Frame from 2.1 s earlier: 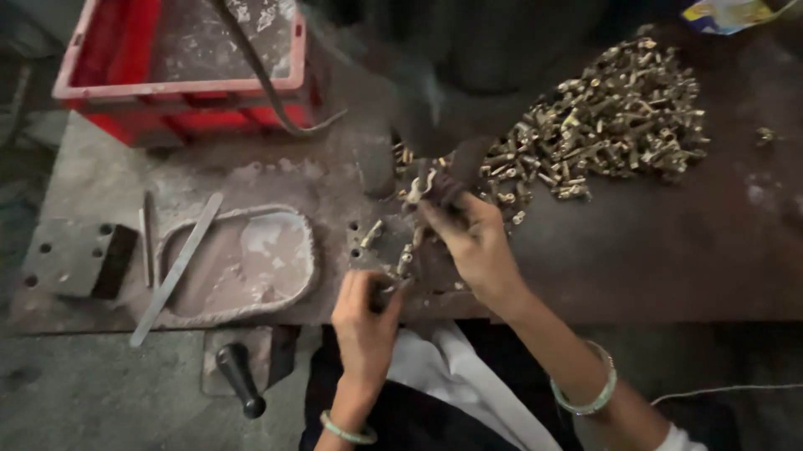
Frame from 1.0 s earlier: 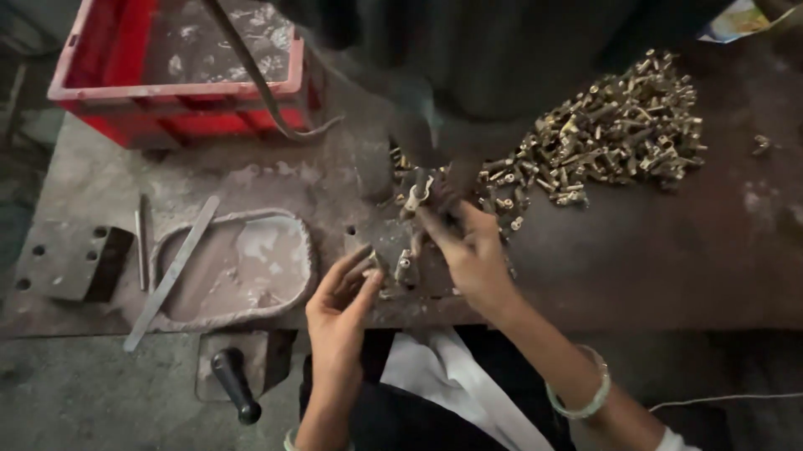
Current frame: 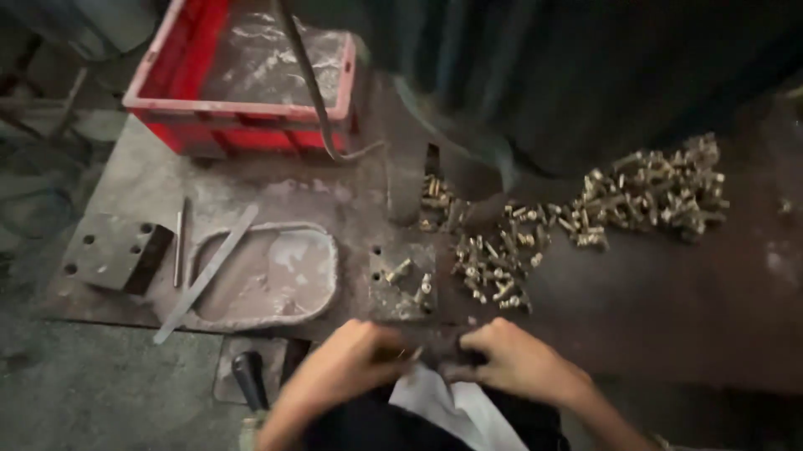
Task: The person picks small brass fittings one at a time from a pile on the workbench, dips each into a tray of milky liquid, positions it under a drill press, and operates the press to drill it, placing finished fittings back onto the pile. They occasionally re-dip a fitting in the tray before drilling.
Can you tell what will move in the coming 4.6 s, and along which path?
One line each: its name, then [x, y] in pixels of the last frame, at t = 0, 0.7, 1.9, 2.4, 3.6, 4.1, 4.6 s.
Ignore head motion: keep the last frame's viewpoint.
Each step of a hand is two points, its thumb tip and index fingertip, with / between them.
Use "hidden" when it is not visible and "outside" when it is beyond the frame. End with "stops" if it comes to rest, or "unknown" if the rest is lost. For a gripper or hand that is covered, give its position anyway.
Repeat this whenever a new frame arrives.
dark rag: [467, 351] [486, 260] [499, 248] [499, 248] [501, 255] [497, 250] [496, 248]
brass fitting: [424, 289] [473, 241] [477, 247] [475, 247] stops
brass fitting: hidden hidden [524, 337] hidden [423, 312] stops
left hand: [406, 350]/[407, 332] [470, 269]/[463, 240] [522, 349]/[515, 335] [443, 362]/[461, 331] [342, 313]/[347, 298] [399, 337]/[393, 326] [420, 325]/[408, 315]
right hand: [457, 379]/[466, 361] [475, 278]/[470, 250] [483, 267]/[469, 255] [481, 266]/[468, 257] [477, 259]/[472, 249] stops

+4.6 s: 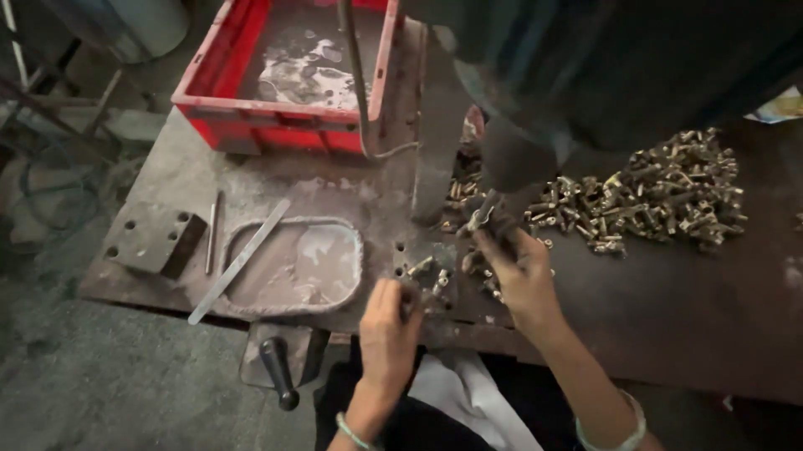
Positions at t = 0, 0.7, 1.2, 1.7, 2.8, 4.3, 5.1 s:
dark rag: [501, 227] [502, 228] [504, 235] [483, 307] [494, 234] [495, 223] [503, 232]
brass fitting: [478, 219] [481, 220] [482, 228] [453, 286] hidden hidden hidden
brass fitting: [440, 283] [440, 283] hidden hidden [483, 222] stops
slim brass piece: [420, 267] [415, 283] [441, 234] [428, 265] stops
left hand: [424, 305]/[412, 295] [418, 299]/[412, 278] [428, 243]/[403, 194] [437, 295]/[435, 280] [471, 296]/[476, 276] [421, 324]/[445, 287] [355, 306]/[360, 288]
right hand: [479, 238]/[472, 232] [479, 239]/[471, 234] [487, 253]/[481, 245] [471, 294]/[468, 290] [472, 246]/[467, 235] [483, 243]/[470, 231] [480, 243]/[471, 235]

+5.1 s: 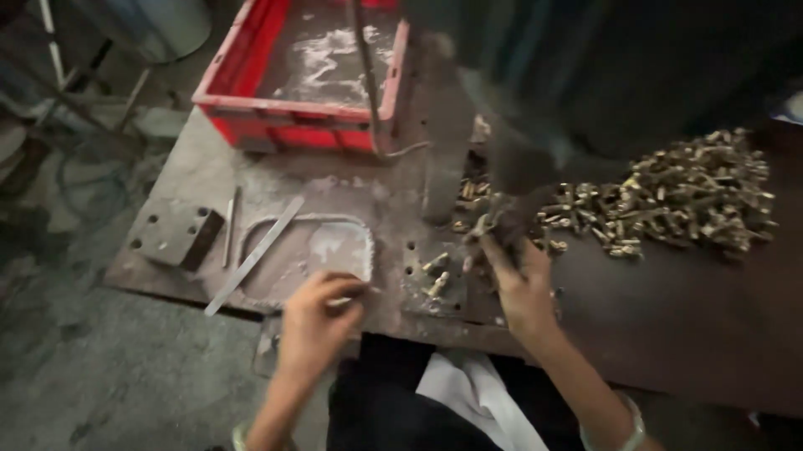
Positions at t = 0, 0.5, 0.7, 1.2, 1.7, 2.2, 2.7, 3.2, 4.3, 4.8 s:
dark rag: [508, 229] [508, 230] [511, 232] [504, 229] [505, 228] [509, 231] [500, 261] [489, 342] [504, 226] [502, 224]
brass fitting: [484, 224] [486, 224] [489, 228] [482, 220] [481, 220] [486, 223] [477, 249] hidden hidden hidden
brass fitting: [438, 284] [438, 284] [438, 284] [438, 284] [438, 284] [438, 284] [438, 284] [438, 284] [488, 215] [483, 221]
slim brass piece: [435, 262] [435, 262] [435, 262] [435, 262] [428, 259] [418, 280] [426, 268] [434, 256] stops
left hand: [360, 302]/[365, 284] [329, 294]/[341, 280] [343, 297]/[350, 287] [421, 313]/[418, 303] [424, 274]/[418, 254] [419, 296]/[414, 272] [451, 278]/[467, 246] [388, 329]/[395, 315] [504, 293]/[507, 289] [467, 330]/[473, 304]
right hand: [485, 240]/[476, 232] [486, 242]/[477, 236] [487, 244]/[480, 235] [480, 237]/[471, 232] [483, 234]/[473, 227] [484, 241]/[474, 233] [484, 278]/[479, 267] [505, 358]/[483, 337] [486, 240]/[476, 227] [484, 244]/[468, 232]

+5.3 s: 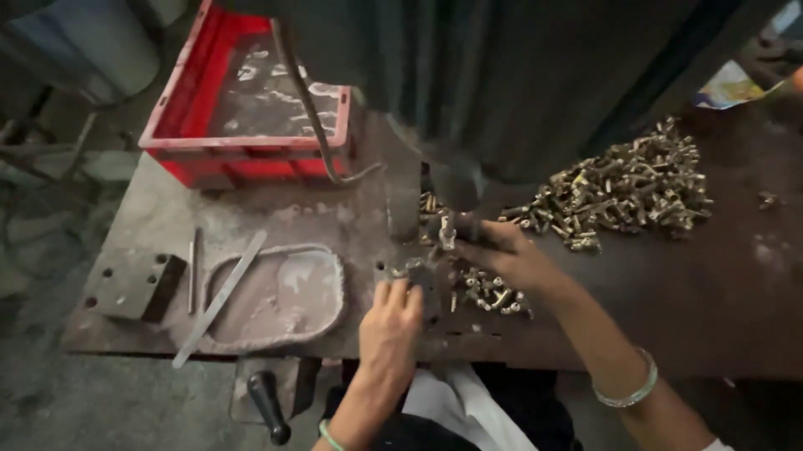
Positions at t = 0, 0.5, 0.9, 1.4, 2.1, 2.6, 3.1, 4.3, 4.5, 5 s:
dark rag: [469, 229] [474, 222] [474, 227] [477, 226] [474, 225] [472, 230] [470, 227] [451, 291] [436, 272] [465, 245]
brass fitting: [447, 232] [448, 218] [445, 224] [448, 225] [446, 222] [446, 226] [446, 224] [346, 223] hidden hidden
brass fitting: [437, 298] [413, 292] [413, 292] [413, 292] [413, 292] [413, 292] [413, 292] [413, 292] [421, 276] [442, 232]
slim brass piece: [406, 269] [406, 269] [406, 269] [406, 269] [406, 269] [411, 263] [391, 291] [404, 265] stops
left hand: [416, 314]/[419, 295] [436, 344]/[443, 303] [295, 313]/[289, 298] [318, 308]/[320, 298] [401, 324]/[395, 312] [408, 286]/[404, 262] [396, 305]/[386, 280] [339, 285]/[340, 274] [387, 285]/[382, 260] [439, 247]/[413, 217]
right hand: [456, 248]/[442, 232] [454, 244]/[447, 231] [451, 243]/[442, 233] [455, 243]/[446, 235] [451, 241]/[443, 235] [452, 242]/[442, 233] [452, 240]/[441, 234] [475, 329]/[454, 310] [451, 296]/[443, 284] [453, 258]/[452, 235]

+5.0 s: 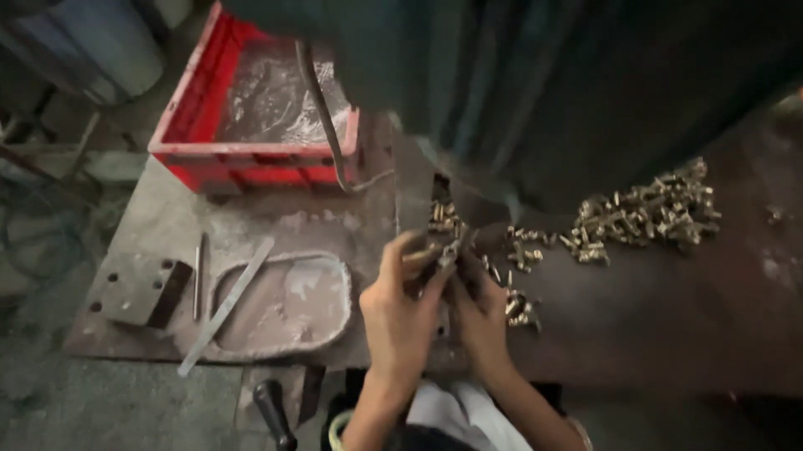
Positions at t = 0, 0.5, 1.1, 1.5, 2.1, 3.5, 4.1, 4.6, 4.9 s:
dark rag: [469, 266] [471, 243] [420, 241] [428, 242] [431, 234] [444, 227] [443, 231] [440, 231] [436, 227]
brass fitting: [449, 253] [446, 249] [444, 243] [451, 242] [451, 242] [460, 243] [463, 243] [460, 245] [456, 243]
brass fitting: hidden hidden [478, 330] [452, 322] [410, 310] stops
left hand: [447, 270]/[421, 238] [467, 291]/[471, 279] [455, 348]/[457, 324] [404, 345]/[417, 307] [469, 307]/[466, 297] [323, 318]/[325, 311] [387, 344]/[383, 331] [399, 313]/[397, 296] [408, 302]/[410, 279]
right hand: [457, 278]/[457, 255] [461, 263]/[444, 247] [420, 261]/[430, 262] [419, 261]/[429, 265] [418, 244]/[424, 251] [427, 225]/[434, 253] [425, 230]/[429, 246] [425, 231]/[432, 250] [421, 232]/[418, 244]

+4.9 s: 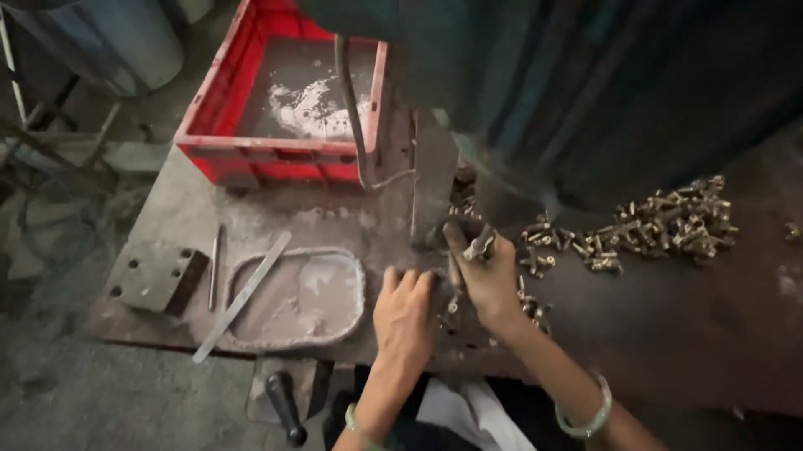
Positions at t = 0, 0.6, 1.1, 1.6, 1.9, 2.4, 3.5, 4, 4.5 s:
flat metal strip: [242, 296] [242, 296] [242, 296] [242, 296] [242, 296] [245, 292] [257, 292] [249, 335] [253, 286]
dark rag: [459, 232] [454, 238] [456, 256] [474, 265] hidden hidden [373, 283] [372, 286] [375, 297]
brass fitting: [477, 248] [475, 255] [475, 272] [486, 275] [431, 381] hidden hidden hidden hidden
slim brass piece: [428, 279] [433, 261] [436, 266] [429, 267] [420, 293] [420, 293] hidden hidden hidden
left hand: [427, 305]/[430, 283] [435, 285]/[410, 241] [430, 281]/[419, 240] [428, 298]/[431, 272] [417, 363]/[417, 348] [244, 303]/[237, 303] [274, 297]/[288, 282] [272, 337]/[288, 312] [267, 297]/[283, 276]
right hand: [444, 236]/[441, 248] [453, 241]/[448, 242] [453, 262]/[451, 244] [476, 302]/[483, 285] [483, 361]/[477, 334] [488, 403]/[479, 360] [340, 339]/[377, 294] [341, 334]/[379, 291] [343, 342]/[378, 292]

